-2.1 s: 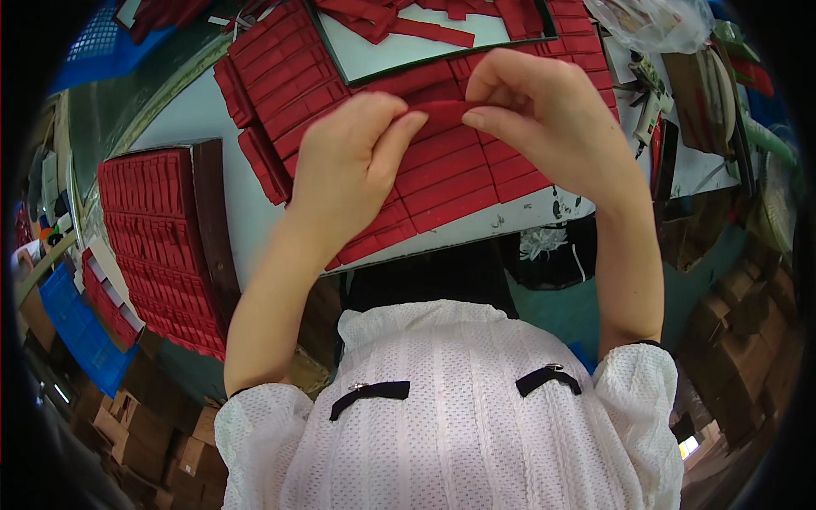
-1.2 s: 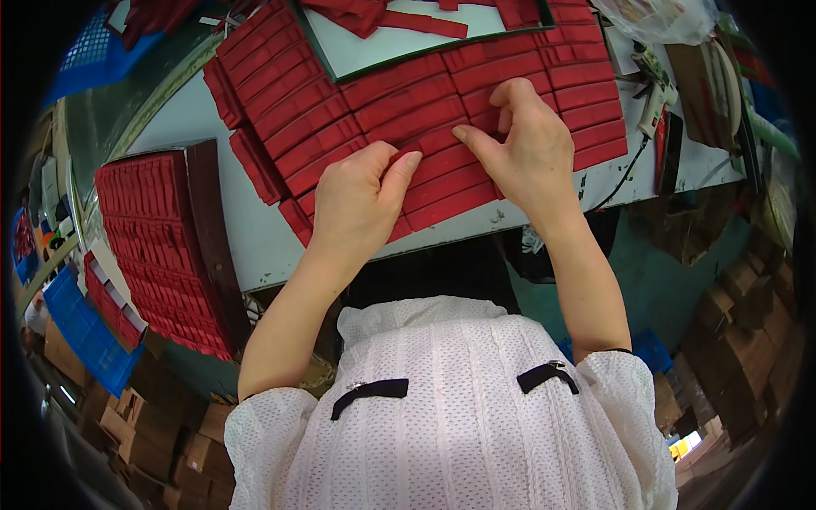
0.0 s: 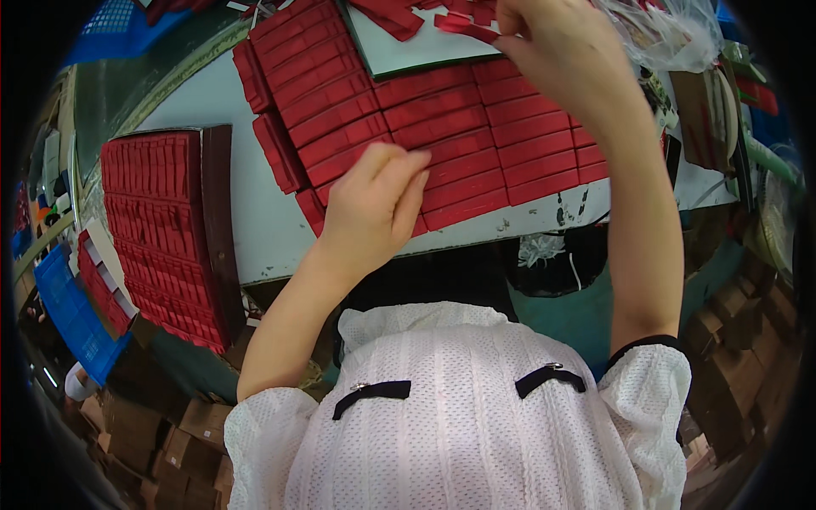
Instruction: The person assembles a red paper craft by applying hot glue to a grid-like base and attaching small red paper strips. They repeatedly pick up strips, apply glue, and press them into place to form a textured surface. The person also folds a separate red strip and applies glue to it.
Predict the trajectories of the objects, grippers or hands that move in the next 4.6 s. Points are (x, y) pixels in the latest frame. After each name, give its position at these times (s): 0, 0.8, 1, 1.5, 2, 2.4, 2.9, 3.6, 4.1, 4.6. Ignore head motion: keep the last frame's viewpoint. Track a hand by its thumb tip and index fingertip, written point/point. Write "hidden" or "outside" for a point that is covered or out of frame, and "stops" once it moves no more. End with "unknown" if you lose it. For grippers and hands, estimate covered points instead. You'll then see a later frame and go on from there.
red ribbon strip: (467, 28) (477, 128) (482, 145) (580, 93) stops
red ribbon strip: hidden (460, 36) (460, 36) (461, 39) (484, 130) (467, 176) (462, 168) stops
red ribbon strip: hidden hidden hidden hidden hidden hidden hidden hidden (396, 11) (453, 148)
left hand: (416, 173)/(435, 142) (448, 130)/(450, 150) (445, 137)/(444, 142) (417, 37)/(415, 26) (457, 141)/(451, 108) (429, 180)/(421, 185) (429, 174)/(416, 179) (424, 175)/(421, 170) (416, 190)/(469, 163) (425, 143)/(415, 134)
right hand: (516, 27)/(518, 26) (513, 128)/(511, 110) (529, 137)/(528, 123) (607, 95)/(620, 89) (520, 132)/(516, 123) (511, 152)/(511, 144) (503, 150)/(520, 135) (490, 153)/(513, 138) (417, 8)/(429, 2) (489, 135)/(492, 126)

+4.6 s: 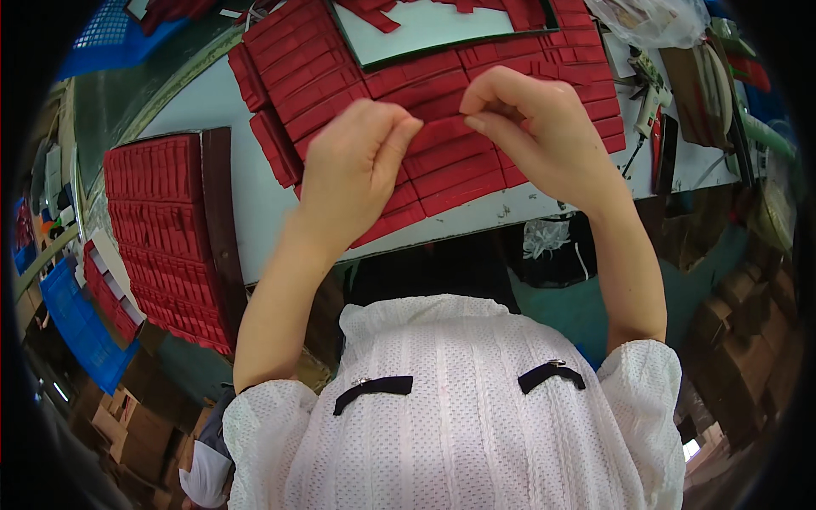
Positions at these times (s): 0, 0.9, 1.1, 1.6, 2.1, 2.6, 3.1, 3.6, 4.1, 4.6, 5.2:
red ribbon strip: (441, 130) (461, 171) (460, 170) (456, 173) (450, 154) (458, 168) (458, 168) (458, 168) (458, 168) (458, 168) (455, 173)
red ribbon strip: hidden hidden hidden hidden outside (461, 19) (465, 200) (470, 189) (461, 194) stops
left hand: (414, 129)/(404, 122) (439, 182)/(424, 191) (440, 184)/(425, 190) (430, 184)/(415, 195) (425, 196)/(480, 160) (410, 103)/(434, 107) (435, 200)/(429, 208) (443, 197)/(429, 209) (433, 211)/(423, 221) (429, 219)/(435, 206) (410, 197)/(419, 182)
right hand: (476, 115)/(478, 107) (510, 152)/(523, 139) (492, 159)/(515, 137) (489, 161)/(516, 139) (488, 3)/outside (502, 20)/(511, 16) (532, 158)/(551, 157) (520, 179)/(539, 172) (494, 183)/(528, 164) (495, 182)/(528, 164) (493, 167)/(500, 160)

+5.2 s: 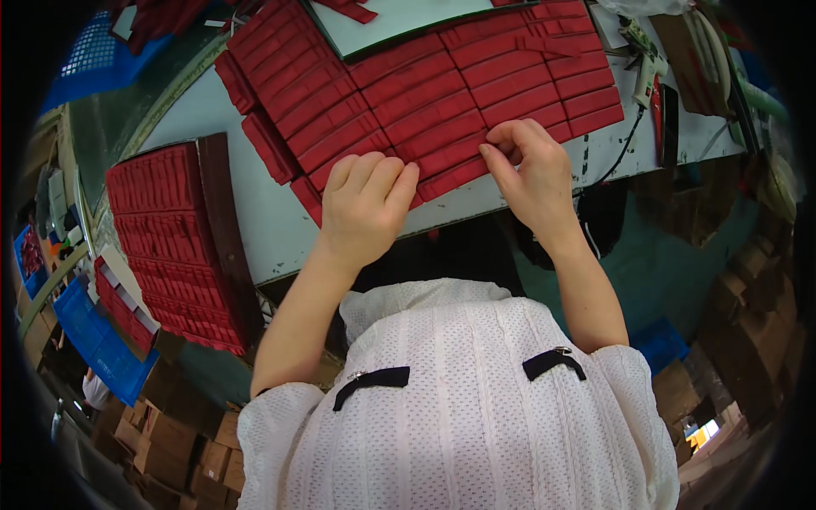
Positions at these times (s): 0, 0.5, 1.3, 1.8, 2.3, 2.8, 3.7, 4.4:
left hand: (407, 184)/(414, 168) (403, 193)/(416, 173) (400, 196)/(414, 173) (417, 192)/(432, 174) (393, 202)/(412, 186) (404, 204)/(428, 173) (418, 215)/(426, 173) (495, 159)/(445, 89)

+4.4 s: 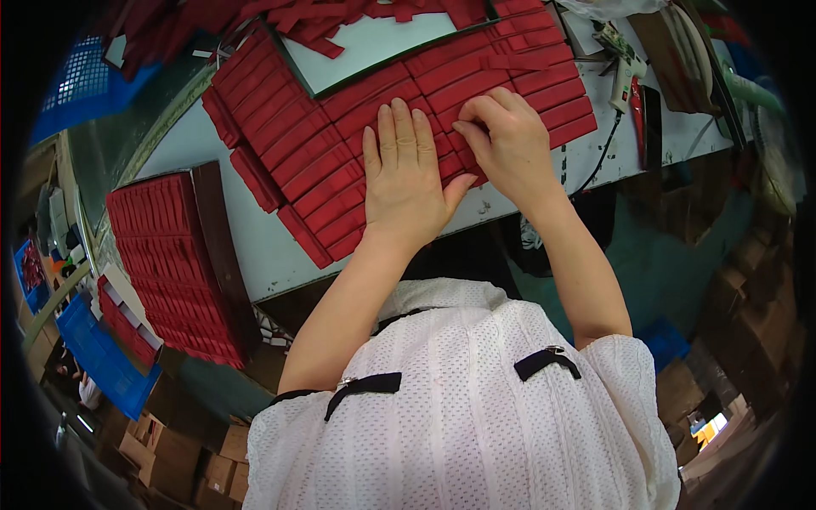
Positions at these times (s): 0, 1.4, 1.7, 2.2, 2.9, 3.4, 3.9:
left hand: (469, 178)/(417, 113) (469, 165)/(420, 103) (458, 167)/(413, 106) (450, 165)/(407, 106) (462, 174)/(410, 110) (467, 175)/(420, 112) (477, 152)/(435, 86)
right hand: (461, 127)/(470, 121) (419, 83)/(418, 69) (498, 142)/(512, 155) (595, 208)/(598, 210) (449, 126)/(461, 119) (628, 206)/(630, 216) (530, 85)/(539, 66)

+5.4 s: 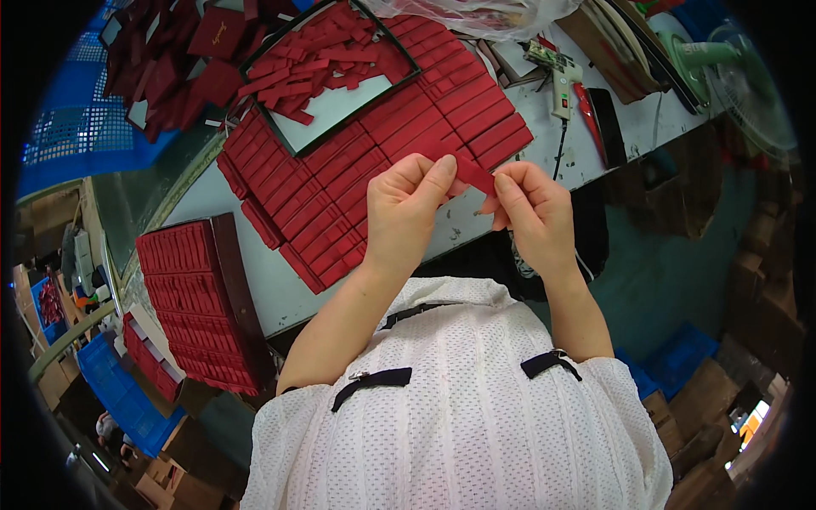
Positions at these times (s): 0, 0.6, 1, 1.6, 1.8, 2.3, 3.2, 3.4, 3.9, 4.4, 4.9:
red ribbon strip: (464, 170) (478, 178) (479, 179) (478, 189) (482, 193) (477, 188) (470, 200) (472, 199) (475, 219) (481, 237) (487, 245)
left hand: (447, 160)/(457, 177) (457, 163)/(461, 185) (463, 170)/(477, 192) (456, 178)/(476, 195) (461, 181)/(477, 201) (449, 179)/(470, 185) (453, 189)/(465, 185) (445, 185)/(466, 194) (450, 195)/(472, 195) (471, 211)/(479, 228) (482, 222)/(492, 229)
right hand: (498, 180)/(489, 185) (533, 195)/(529, 174) (491, 206)/(484, 206) (485, 210)/(482, 208) (486, 210)/(482, 212) (493, 201)/(483, 204) (487, 207)/(485, 206) (492, 216)/(489, 213) (499, 225)/(495, 227) (506, 225)/(507, 217) (506, 199)/(512, 179)

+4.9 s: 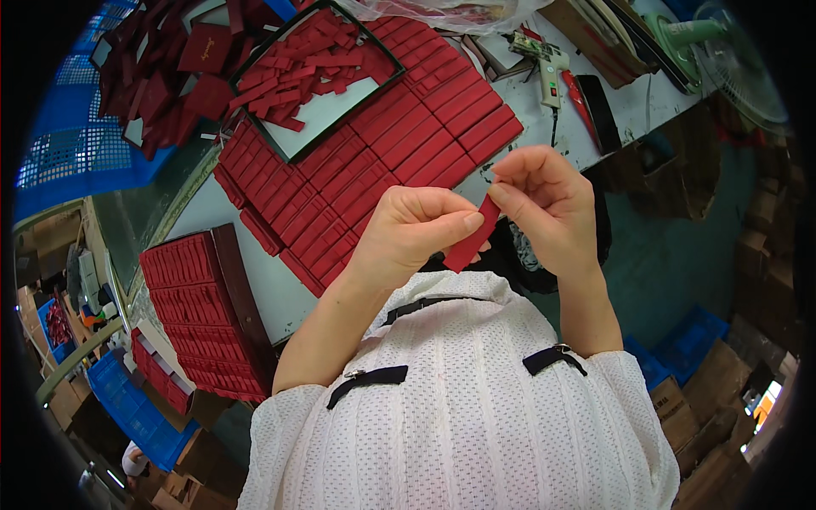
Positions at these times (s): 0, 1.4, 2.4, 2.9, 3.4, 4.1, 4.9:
red ribbon strip: (476, 233) (478, 213) (473, 207) (474, 215) (479, 205) (475, 200) (454, 167)
left hand: (473, 213)/(484, 220) (465, 205)/(472, 209) (463, 202)/(466, 208) (464, 209)/(467, 215) (465, 199)/(474, 209) (461, 198)/(469, 204) (443, 163)/(450, 170)
right hand: (495, 189)/(500, 168) (489, 218)/(498, 212) (495, 201)/(502, 194) (489, 211)/(498, 212) (484, 199)/(500, 204) (486, 197)/(486, 197) (557, 89)/(575, 87)

